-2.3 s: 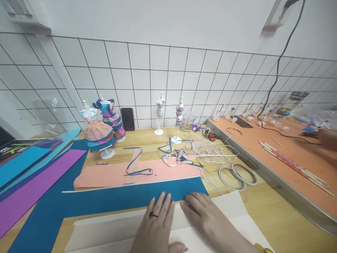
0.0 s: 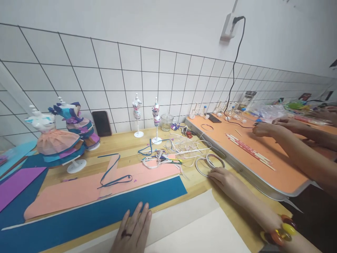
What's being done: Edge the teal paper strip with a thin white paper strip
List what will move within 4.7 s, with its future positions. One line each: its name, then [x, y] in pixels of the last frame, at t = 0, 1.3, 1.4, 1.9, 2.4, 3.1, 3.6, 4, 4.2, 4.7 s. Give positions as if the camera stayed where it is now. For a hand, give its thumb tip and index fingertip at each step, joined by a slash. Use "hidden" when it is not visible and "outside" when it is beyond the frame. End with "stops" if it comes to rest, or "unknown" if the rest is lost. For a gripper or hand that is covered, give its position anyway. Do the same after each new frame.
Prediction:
large off-white paper sheet: [158, 232] [157, 241] [157, 241] [158, 241] [156, 239] [153, 246] [156, 245] stops
left hand: [153, 249]/[152, 215] outside/[154, 215] outside/[154, 215] outside/[154, 215] outside/[155, 214] outside/[155, 216] stops
right hand: [212, 176]/[206, 178] [209, 196]/[204, 196] [210, 196]/[204, 196] [212, 198]/[203, 195] [213, 199]/[204, 192] [167, 241]/[150, 219] [184, 228]/[174, 206] [198, 217]/[192, 197] [206, 212]/[201, 193] [213, 209]/[209, 190]

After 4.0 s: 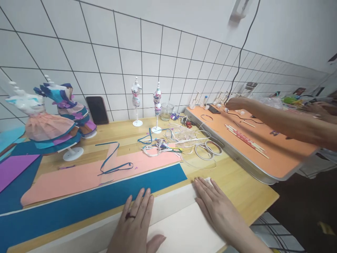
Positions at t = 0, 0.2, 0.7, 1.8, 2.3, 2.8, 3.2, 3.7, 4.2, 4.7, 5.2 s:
right hand: [197, 200]/[192, 182] [204, 195]/[200, 178] [211, 193]/[208, 176] [213, 187]/[207, 176] [210, 181]/[203, 176] [212, 181]/[205, 179] [213, 182]/[205, 179] [213, 180]/[202, 172] [171, 221]/[158, 205] [187, 211]/[177, 195] [209, 198]/[201, 183]

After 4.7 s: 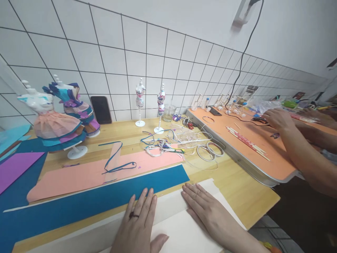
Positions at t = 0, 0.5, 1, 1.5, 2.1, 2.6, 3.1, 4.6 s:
large off-white paper sheet: [162, 222] [163, 221] [164, 220] [163, 221] [165, 226] [165, 223] [174, 213] [151, 223]
left hand: [165, 233]/[159, 198] [163, 230]/[161, 198] [161, 228]/[161, 201] stops
right hand: [190, 211]/[180, 194] [211, 198]/[203, 183] [222, 185]/[215, 175] [215, 182]/[212, 175] [214, 182]/[210, 182] [216, 179]/[211, 177] [218, 180]/[211, 179] [217, 183]/[214, 186]

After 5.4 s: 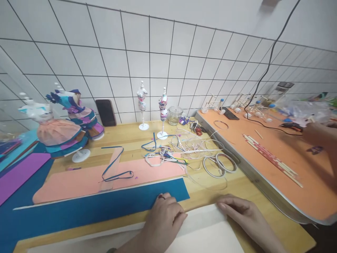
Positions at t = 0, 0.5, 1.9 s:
large off-white paper sheet: [153, 242] [153, 244] [142, 252]
right hand: [221, 204]/[218, 208] [217, 202]/[213, 196] [216, 203]/[221, 213]

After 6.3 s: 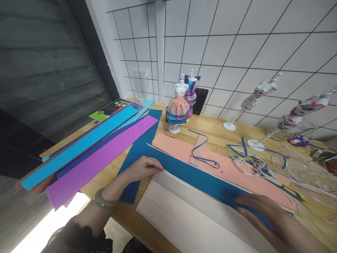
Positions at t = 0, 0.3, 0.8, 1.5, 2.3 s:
large off-white paper sheet: [196, 222] [193, 218] [190, 218] [191, 223] [210, 234]
left hand: [161, 170]/[164, 172] [159, 169]/[162, 171] [159, 169]/[162, 171] [177, 183]/[175, 186] [172, 174]/[170, 179]
right hand: [233, 209]/[227, 198] [201, 187]/[198, 196] [201, 190]/[201, 199] [201, 192]/[199, 201] [262, 223]/[262, 233]

